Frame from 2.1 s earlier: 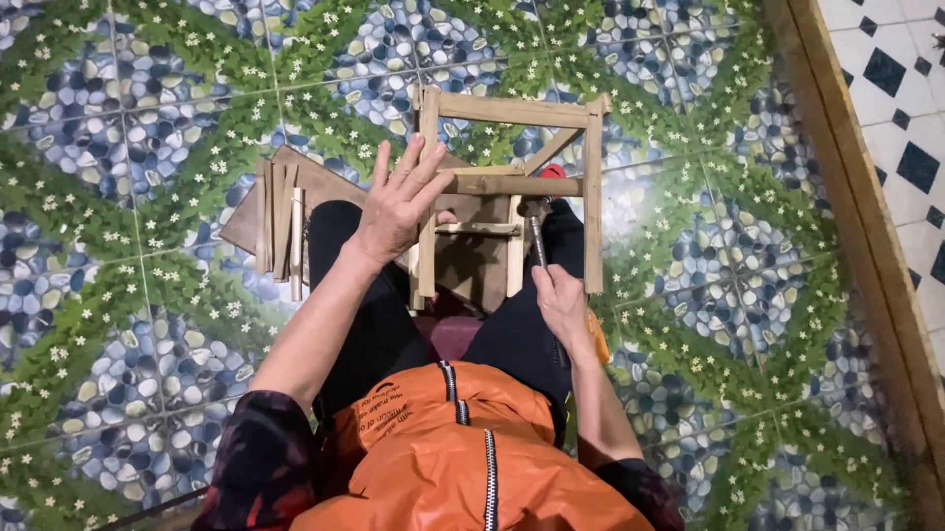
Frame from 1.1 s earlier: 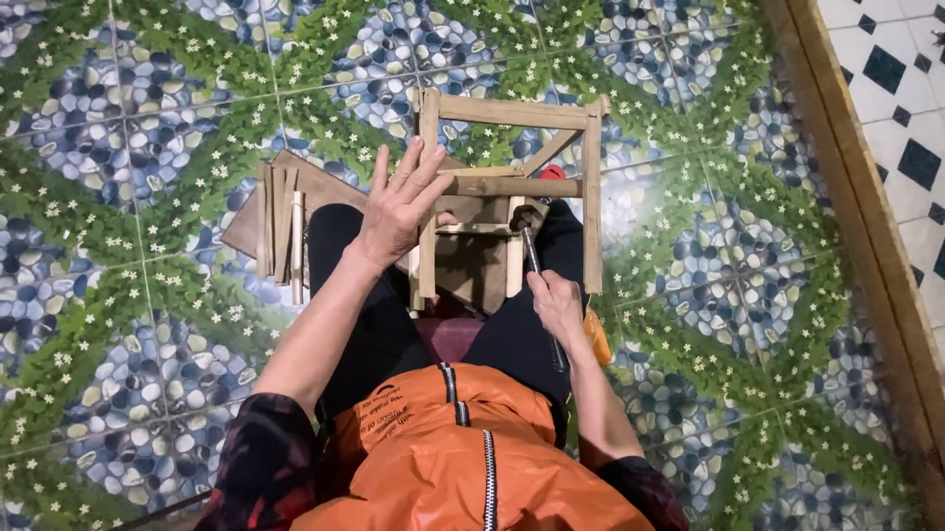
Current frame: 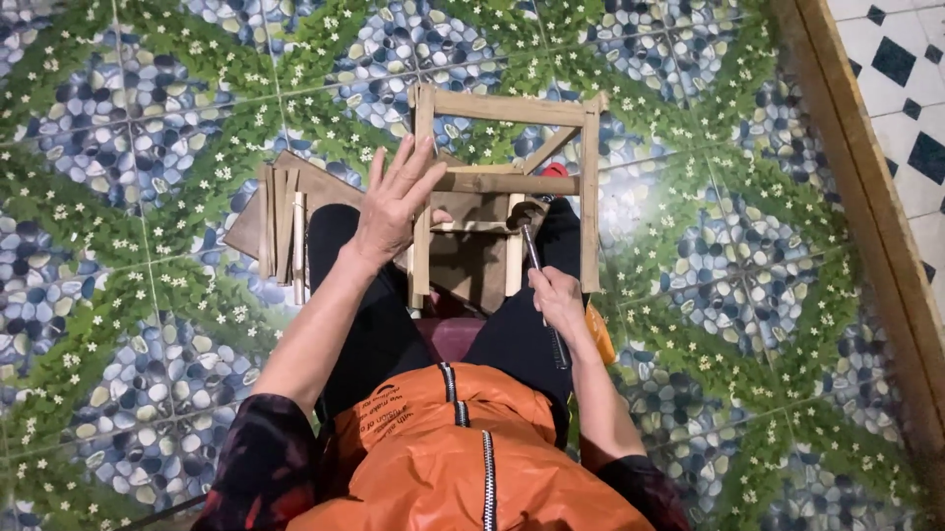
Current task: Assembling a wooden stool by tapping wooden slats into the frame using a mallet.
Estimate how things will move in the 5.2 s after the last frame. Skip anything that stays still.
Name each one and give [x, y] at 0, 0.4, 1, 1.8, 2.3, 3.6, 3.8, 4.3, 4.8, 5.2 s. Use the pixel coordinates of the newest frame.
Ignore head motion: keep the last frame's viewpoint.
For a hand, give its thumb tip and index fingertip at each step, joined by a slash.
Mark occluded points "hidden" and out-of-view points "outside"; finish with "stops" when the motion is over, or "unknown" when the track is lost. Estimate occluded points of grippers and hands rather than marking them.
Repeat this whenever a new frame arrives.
left hand: [455, 217]/[445, 162] [461, 234]/[409, 173] [512, 302]/[510, 260] [509, 296]/[518, 256] [515, 300]/[522, 256] [504, 296]/[517, 258] [503, 297]/[514, 246] [504, 294]/[505, 231] [505, 296]/[501, 225] [503, 295]/[501, 220]

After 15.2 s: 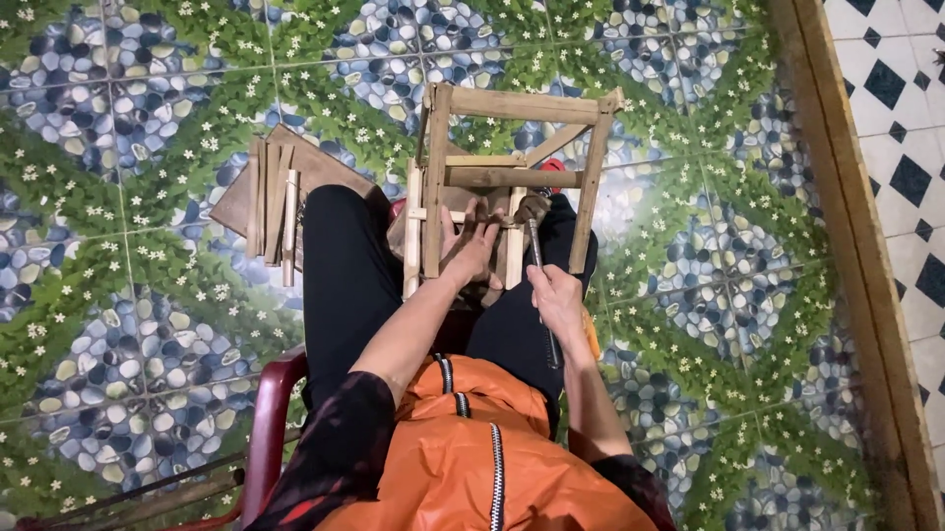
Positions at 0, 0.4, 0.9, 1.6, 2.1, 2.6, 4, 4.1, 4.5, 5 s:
right hand: [536, 270]/[532, 291] [535, 271]/[532, 290] [531, 269]/[531, 290] [531, 270]/[529, 292] [530, 269]/[529, 290] [531, 271]/[529, 290] [533, 279]/[530, 270] stops

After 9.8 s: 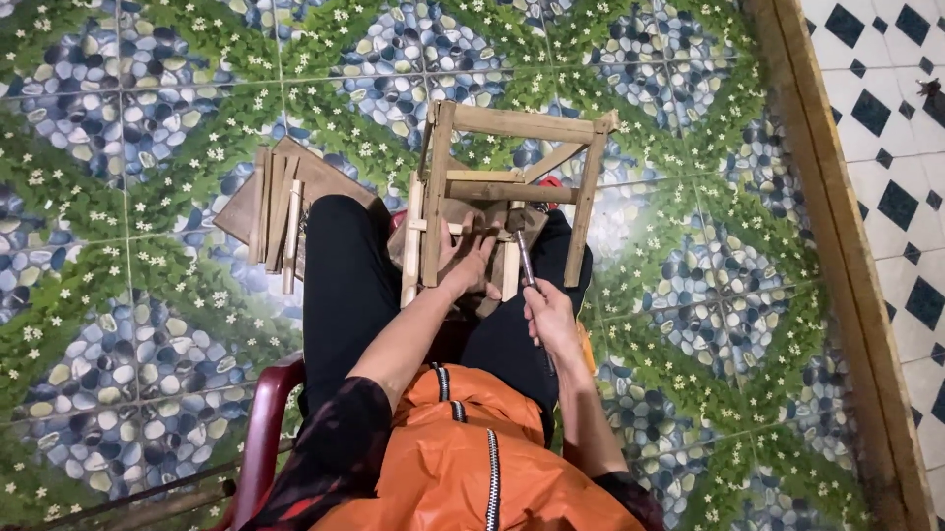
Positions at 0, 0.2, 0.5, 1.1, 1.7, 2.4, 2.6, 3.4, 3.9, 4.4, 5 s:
left hand: [501, 298]/[496, 227] [501, 299]/[496, 226] [499, 299]/[495, 227] [500, 298]/[495, 227] [500, 299]/[495, 228] [500, 298]/[496, 227] [498, 300]/[504, 242] [452, 242]/[455, 228] [435, 196]/[470, 180] [448, 201]/[468, 182] [458, 217]/[466, 182]

